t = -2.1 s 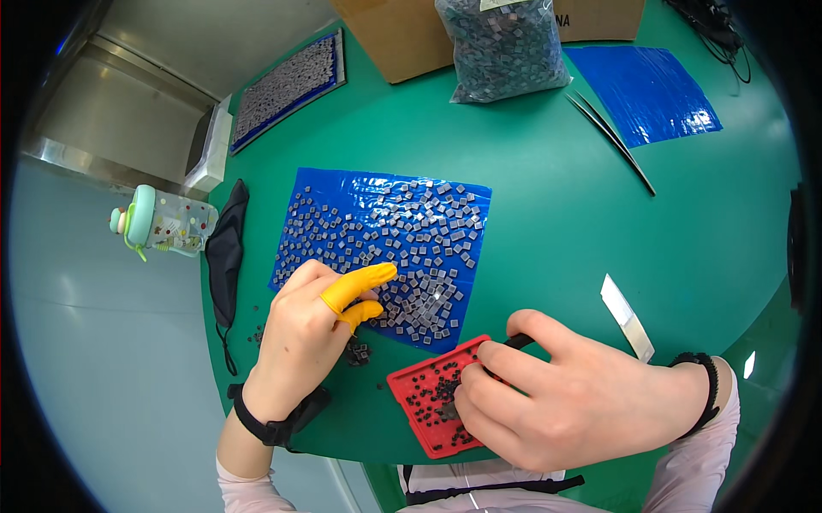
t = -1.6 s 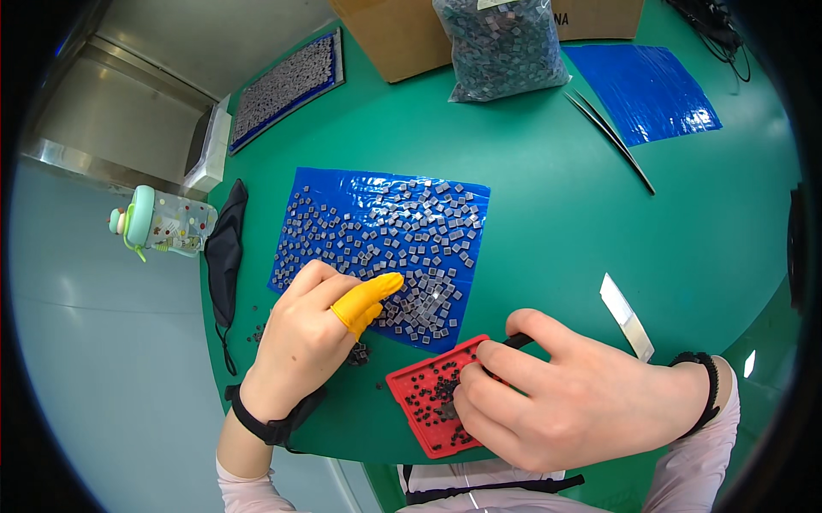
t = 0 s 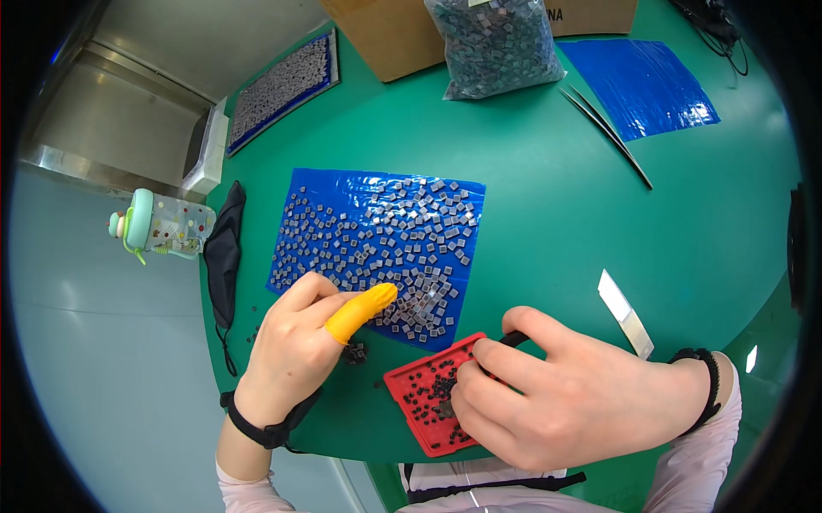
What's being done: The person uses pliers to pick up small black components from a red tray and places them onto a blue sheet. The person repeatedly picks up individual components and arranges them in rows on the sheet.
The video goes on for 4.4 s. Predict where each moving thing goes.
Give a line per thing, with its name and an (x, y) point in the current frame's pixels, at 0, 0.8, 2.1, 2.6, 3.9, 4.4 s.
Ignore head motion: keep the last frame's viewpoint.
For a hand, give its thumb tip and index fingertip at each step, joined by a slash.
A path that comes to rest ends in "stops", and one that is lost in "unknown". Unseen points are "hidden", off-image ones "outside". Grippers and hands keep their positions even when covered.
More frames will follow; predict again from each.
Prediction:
black and orange cutting pliers: (483, 390) (484, 367) (490, 333) (502, 317) (488, 401) (488, 397)
left hand: (348, 324)/(373, 292) (349, 331)/(359, 306) (354, 363)/(355, 346) (398, 380)/(394, 350) (407, 428)/(386, 334) (409, 433)/(376, 344)
right hand: (504, 414)/(493, 394) (511, 392)/(488, 364) (507, 352)/(485, 313) (524, 337)/(498, 295) (500, 409)/(476, 386) (498, 403)/(468, 384)

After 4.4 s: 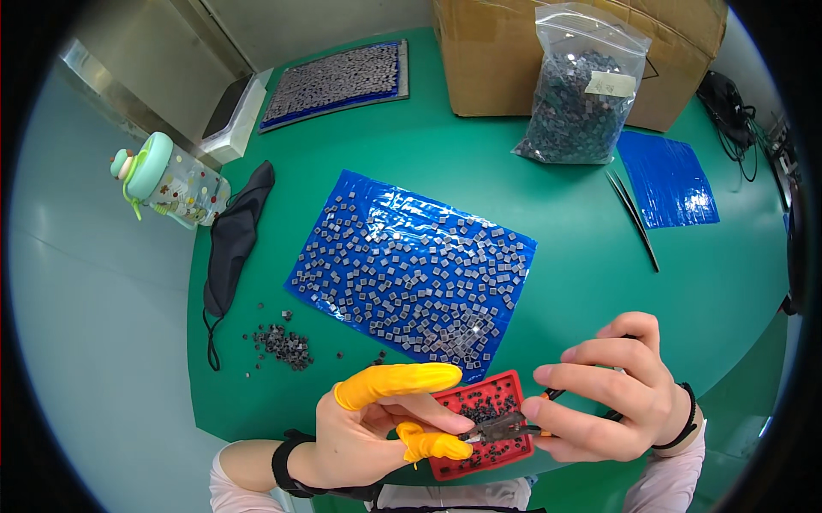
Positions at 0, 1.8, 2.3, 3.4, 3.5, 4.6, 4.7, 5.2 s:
black and orange cutting pliers: (536, 422) (538, 434) (540, 426) (539, 425) (539, 426) (526, 432) (521, 418) (515, 409)
left hand: (455, 456)/(444, 371) (460, 464)/(464, 438) (460, 449)/(458, 412) (457, 451)/(463, 418) (457, 452)/(463, 416) (450, 427)/(451, 410) (425, 409)/(435, 390) (406, 391)/(414, 374)
right hand: (535, 428)/(528, 410) (531, 444)/(534, 424) (533, 435)/(536, 413) (535, 436)/(542, 411) (535, 436)/(542, 412) (528, 441)/(517, 424) (533, 429)/(513, 417) (537, 430)/(524, 414)

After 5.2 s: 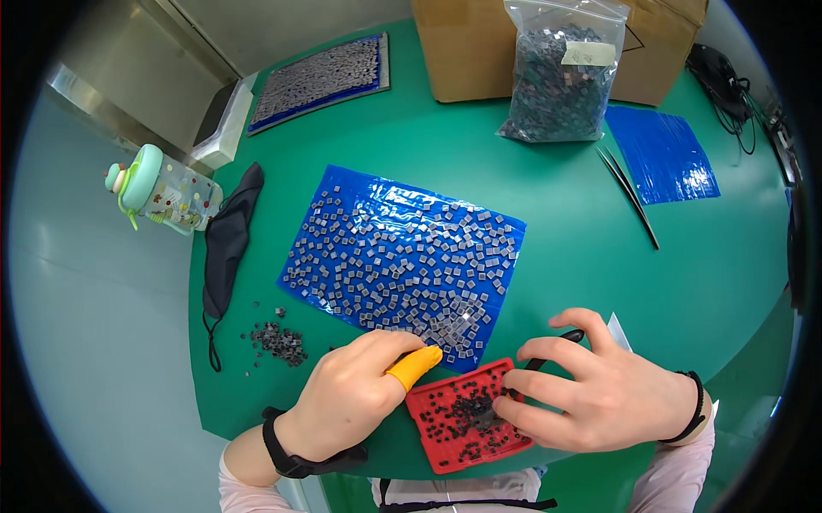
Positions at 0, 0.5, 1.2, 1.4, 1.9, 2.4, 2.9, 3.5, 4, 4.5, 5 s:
black and orange cutting pliers: (511, 399) (511, 399) (512, 396) (511, 397) (513, 396) (546, 393) (546, 394) (550, 392) stops
left hand: (400, 383)/(408, 365) (406, 377)/(424, 355) (395, 387)/(398, 370) (394, 388)/(402, 362) (421, 427)/(419, 412) outside outside outside outside outside outside
right hand: (535, 419)/(520, 403) (535, 418)/(525, 398) (533, 415)/(523, 395) (533, 414)/(513, 400) (540, 410)/(527, 391) (562, 416)/(552, 384) (551, 417)/(549, 385) (557, 415)/(553, 384) stops

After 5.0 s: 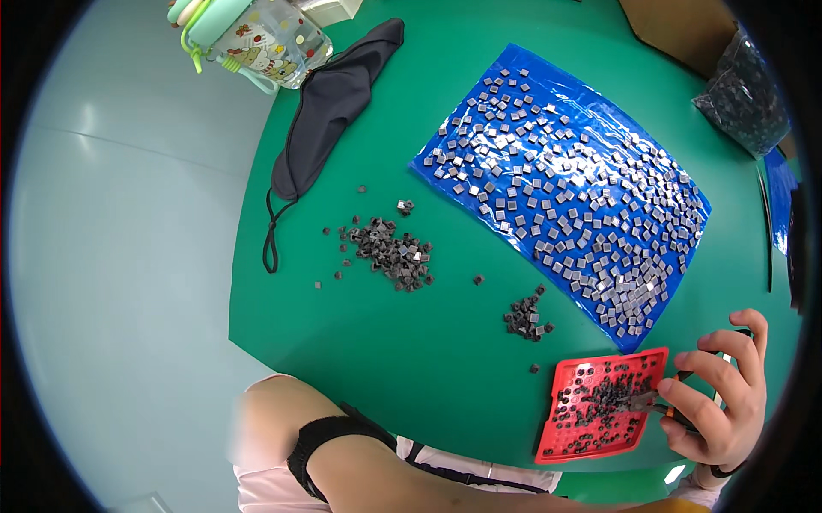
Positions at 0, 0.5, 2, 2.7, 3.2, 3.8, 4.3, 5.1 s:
black and orange cutting pliers: (669, 398) (651, 402) (679, 424) (675, 430) (670, 436) (680, 429) (678, 429) (668, 448)
small square component: hidden hidden (598, 437) (595, 436) (593, 448) (614, 439) (615, 437) (597, 464)
right hand: (661, 425)/(679, 386) (659, 414)/(656, 397) (662, 441)/(681, 417) (660, 441)/(674, 428) (656, 443)/(672, 435) (658, 446)/(687, 415) (658, 443)/(686, 411) (646, 459)/(671, 438)

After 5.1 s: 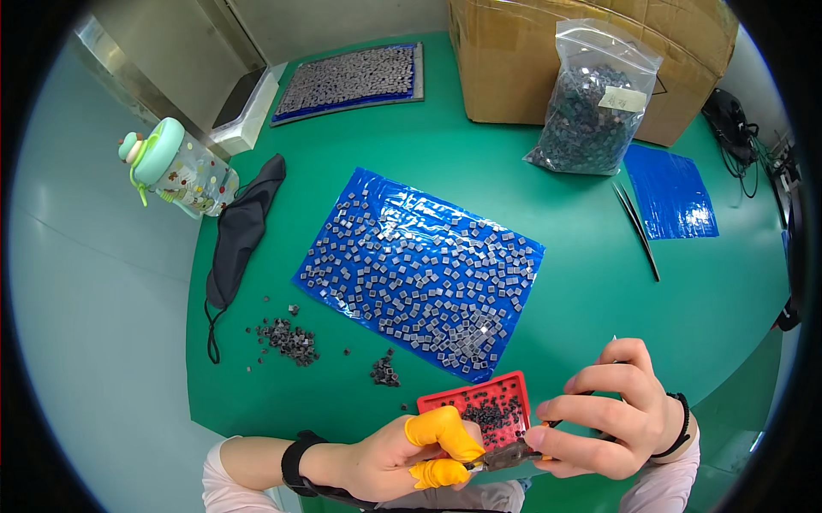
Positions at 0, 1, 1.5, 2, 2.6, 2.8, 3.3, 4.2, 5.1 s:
black and orange cutting pliers: (539, 445) (545, 433) (546, 428) (546, 433) (524, 423) (529, 418) (556, 312) (548, 330) (547, 334)
blue sheet covered with small square components: (420, 269) (420, 269) (420, 269) (420, 269) (420, 269) (420, 269) (424, 269) (425, 265) (433, 247)
red plastic tray of black bits: (478, 425) (478, 425) (478, 425) (478, 425) (478, 425) (478, 425) (478, 425) (478, 425) (464, 408)
small square component: (470, 467) (477, 451) (476, 440) (475, 446) hidden hidden hidden hidden hidden
left hand: (456, 483)/(468, 463) (458, 464)/(463, 434) (455, 452)/(469, 412) (453, 454)/(471, 424) (433, 425)/(449, 395) (401, 395)/(434, 370) (415, 401)/(436, 377) (388, 380)/(406, 354) (410, 397)/(421, 376)
right hand: (528, 458)/(529, 437) (536, 443)/(542, 422) (533, 439)/(543, 410) (539, 441)/(543, 418) (526, 438)/(505, 420) (540, 418)/(522, 392) (559, 334)/(559, 301) (556, 348)/(555, 317) (554, 355)/(554, 320)

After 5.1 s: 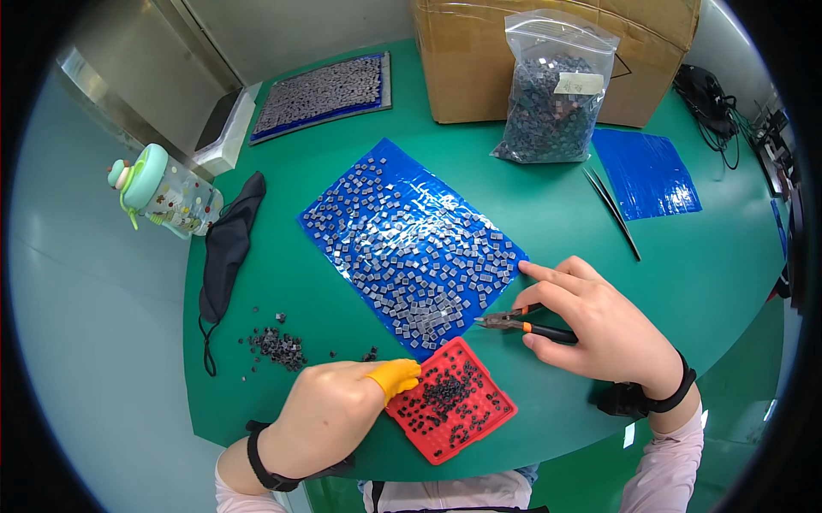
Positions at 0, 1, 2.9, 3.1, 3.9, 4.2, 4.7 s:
black and orange cutting pliers: (528, 322) (525, 339) (524, 350) (522, 358) (517, 393) (517, 391) (520, 397)
red plastic tray of black bits: (451, 400) (469, 414) stops
left hand: (398, 393)/(407, 372) (407, 369)/(420, 348) (395, 415)/(398, 398) (410, 423)/(416, 404) (432, 422)/(423, 332) (435, 423)/(416, 330) (450, 422)/(391, 309)
right hand: (537, 341)/(534, 307) (536, 356)/(531, 324) (533, 368)/(529, 335) (530, 377)/(525, 342) (527, 401)/(510, 366) (526, 400)/(509, 365) (533, 397)/(514, 370)

